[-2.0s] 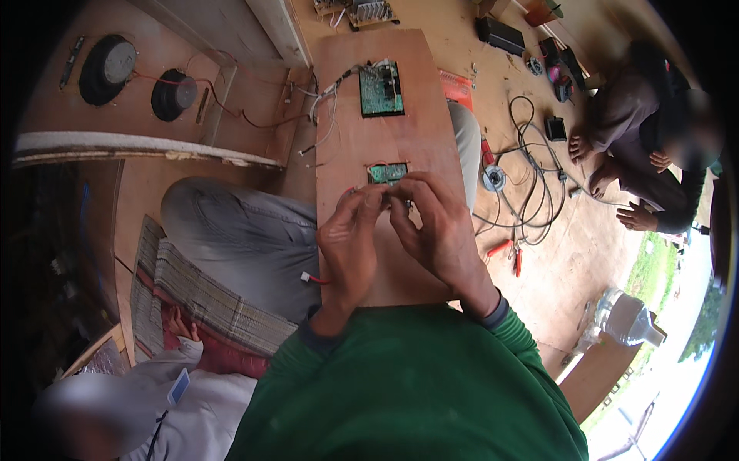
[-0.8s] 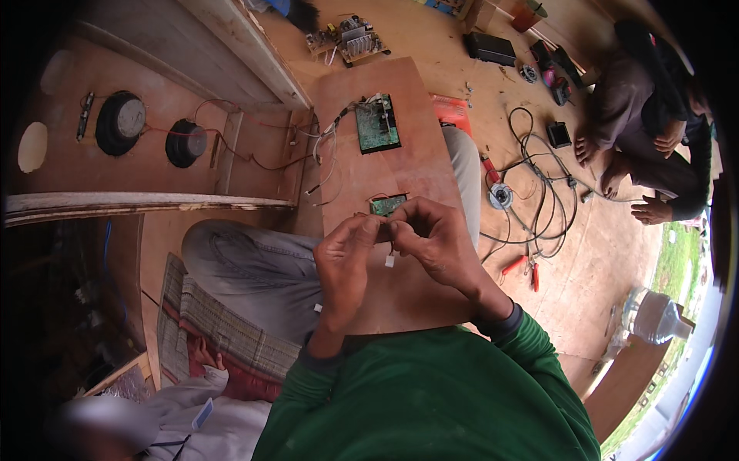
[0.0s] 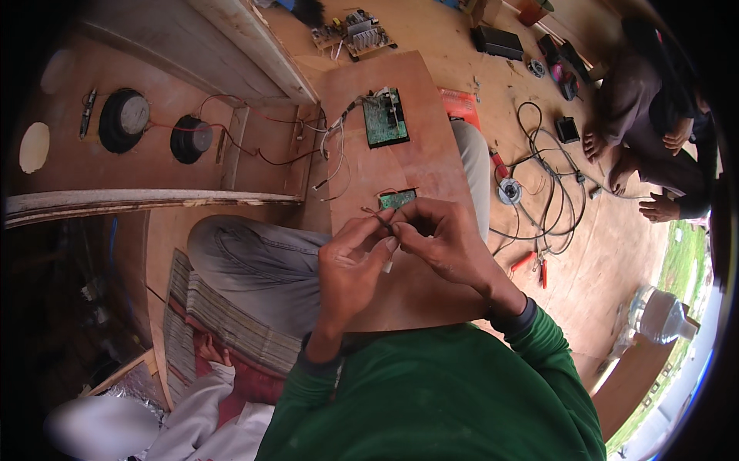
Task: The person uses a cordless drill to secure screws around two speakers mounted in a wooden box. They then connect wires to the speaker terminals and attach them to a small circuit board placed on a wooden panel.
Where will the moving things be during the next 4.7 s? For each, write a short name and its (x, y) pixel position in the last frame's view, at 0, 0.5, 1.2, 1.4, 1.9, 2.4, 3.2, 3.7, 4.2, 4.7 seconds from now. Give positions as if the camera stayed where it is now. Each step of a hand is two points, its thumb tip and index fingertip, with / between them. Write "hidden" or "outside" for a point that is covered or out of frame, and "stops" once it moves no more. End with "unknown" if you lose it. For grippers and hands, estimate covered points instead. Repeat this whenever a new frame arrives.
thin red and black wires with white connectors: (388, 227) (393, 233) (391, 232) (392, 232) (392, 229) (400, 225) (405, 230) (408, 226) (416, 228) (415, 228)
left hand: (393, 242)/(387, 209) (393, 257)/(396, 214) (394, 249)/(383, 207) (396, 251)/(388, 209) (394, 243)/(386, 209) (390, 237)/(388, 226) (392, 241)/(392, 229) (399, 237)/(401, 226) (401, 239)/(410, 226) (398, 237)/(407, 226)
right hand: (398, 229)/(395, 225) (393, 220)/(388, 234) (398, 236)/(397, 237) (400, 229)/(392, 237) (401, 233)/(399, 232) (412, 235)/(412, 224) (421, 236)/(416, 231) (424, 237)/(423, 219) (428, 229)/(432, 220) (432, 237)/(429, 223)

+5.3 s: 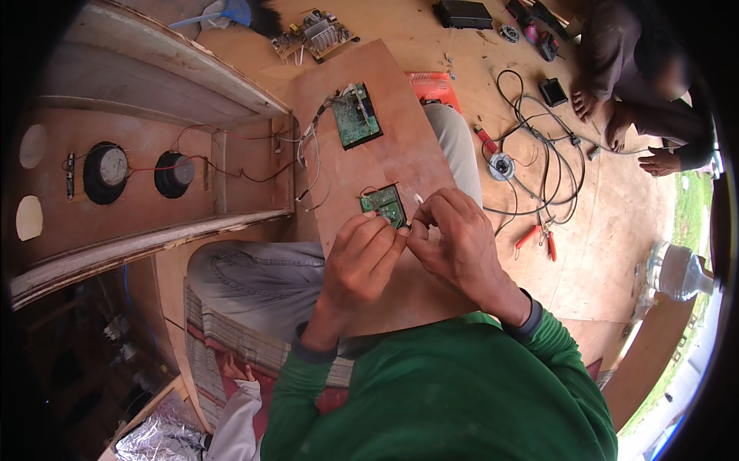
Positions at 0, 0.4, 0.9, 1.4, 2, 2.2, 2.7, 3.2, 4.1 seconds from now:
thin red and black wires with white connectors: (408, 227) (415, 225) (412, 226) (390, 238) (390, 236) (397, 235) (387, 240) (379, 244) (376, 242)
left hand: (393, 246)/(401, 229) (394, 244)/(406, 231) (388, 241)/(398, 232) (376, 248)/(370, 240) (381, 244)/(381, 239) (386, 242)/(388, 239) (368, 244)/(379, 238) (378, 256)/(374, 230) (381, 264)/(377, 228)
right hand: (412, 229)/(427, 222) (424, 226)/(433, 215) (438, 218)/(430, 208) (406, 240)/(406, 232) (398, 240)/(408, 235) (405, 229)/(414, 226) (407, 241)/(401, 231) (389, 247)/(387, 244) (396, 246)/(387, 236)

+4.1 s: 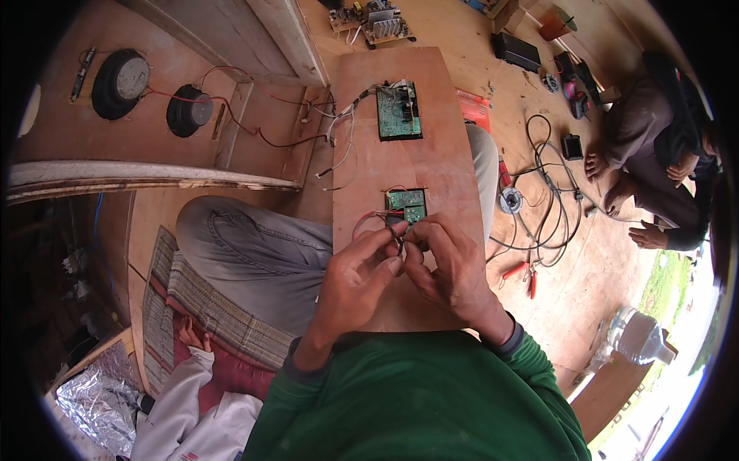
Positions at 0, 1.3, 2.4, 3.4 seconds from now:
thin red and black wires with white connectors: (398, 240) (390, 248) (387, 256) (390, 264)
left hand: (398, 263)/(401, 227) (382, 258)/(382, 247) (381, 258)/(385, 253) (372, 250)/(386, 258)
right hand: (416, 248)/(414, 237) (403, 262)/(402, 244) (396, 265)/(412, 241) (403, 264)/(390, 274)

